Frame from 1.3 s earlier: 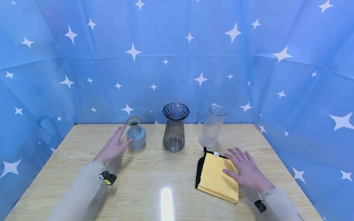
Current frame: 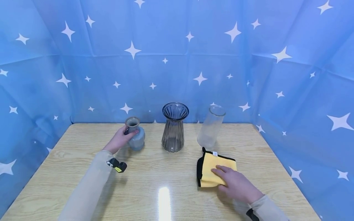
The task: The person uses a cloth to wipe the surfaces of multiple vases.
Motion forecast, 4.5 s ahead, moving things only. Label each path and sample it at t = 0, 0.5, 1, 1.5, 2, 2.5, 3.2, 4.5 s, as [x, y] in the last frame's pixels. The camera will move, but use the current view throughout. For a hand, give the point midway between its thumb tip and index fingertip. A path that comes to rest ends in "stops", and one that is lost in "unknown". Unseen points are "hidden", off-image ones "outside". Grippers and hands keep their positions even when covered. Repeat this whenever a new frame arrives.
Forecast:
small blue-gray ceramic vase: [136, 135] [136, 136] [140, 142] [145, 149] [158, 158] [170, 161] stops
yellow cloth with black trim: [216, 171] [215, 166] [211, 159] [207, 155] [198, 154] [191, 157] [187, 159] [184, 165]
left hand: [141, 127] [141, 128] [145, 134] [151, 141] [165, 151] [176, 150] [178, 150] [179, 150]
right hand: [220, 177] [222, 167] [222, 157] [219, 153] [211, 152] [198, 154] [187, 166] [186, 155]

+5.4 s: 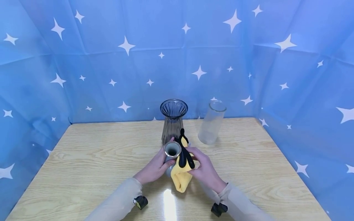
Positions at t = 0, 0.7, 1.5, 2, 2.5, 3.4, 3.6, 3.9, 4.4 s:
yellow cloth with black trim: [183, 165] [180, 165] [180, 166] [183, 167] [189, 165] [189, 161] [188, 162] [188, 163] [193, 168]
right hand: [186, 160] [180, 158] [182, 156] [184, 162] [187, 159] [189, 154] [190, 157] [193, 159] [195, 161]

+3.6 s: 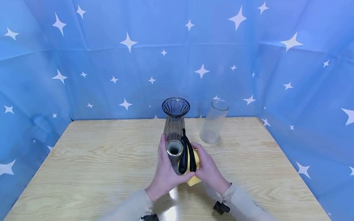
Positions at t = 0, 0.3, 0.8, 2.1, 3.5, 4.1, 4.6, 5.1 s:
yellow cloth with black trim: [189, 161] [190, 162] [194, 167] [192, 160] [190, 159] [188, 167] [191, 165] [190, 161]
left hand: [183, 154] [186, 154] [175, 151] [177, 151] [181, 155] stops
right hand: [192, 156] [195, 159] [196, 160] [194, 155] [193, 156] [191, 163] [194, 159] [192, 157]

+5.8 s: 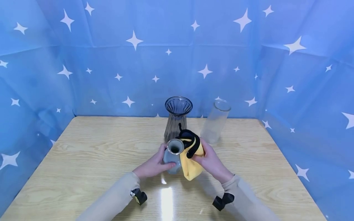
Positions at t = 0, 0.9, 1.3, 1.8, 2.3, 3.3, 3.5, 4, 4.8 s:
yellow cloth with black trim: [191, 155] [189, 166] [187, 155] [189, 166] [185, 160] [188, 164] [187, 155] [189, 163] [188, 155]
right hand: [194, 147] [191, 162] [190, 151] [189, 162] [189, 154] [191, 156] [193, 151] [192, 156] [192, 152]

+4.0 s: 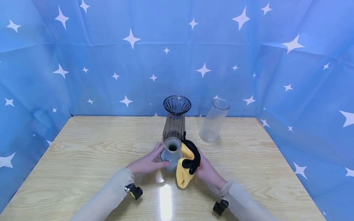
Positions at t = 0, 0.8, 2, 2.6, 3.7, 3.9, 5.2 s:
yellow cloth with black trim: [188, 163] [187, 154] [190, 156] [191, 158] [187, 154] [189, 152] [190, 158]

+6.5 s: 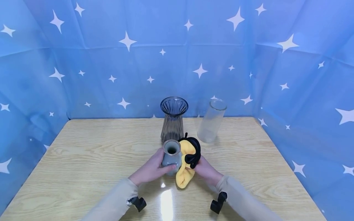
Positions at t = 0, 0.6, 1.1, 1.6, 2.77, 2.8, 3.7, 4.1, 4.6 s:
right hand: [188, 160] [189, 155] [189, 154] [192, 167] [191, 155] [192, 156] [194, 157] [189, 152] [191, 161]

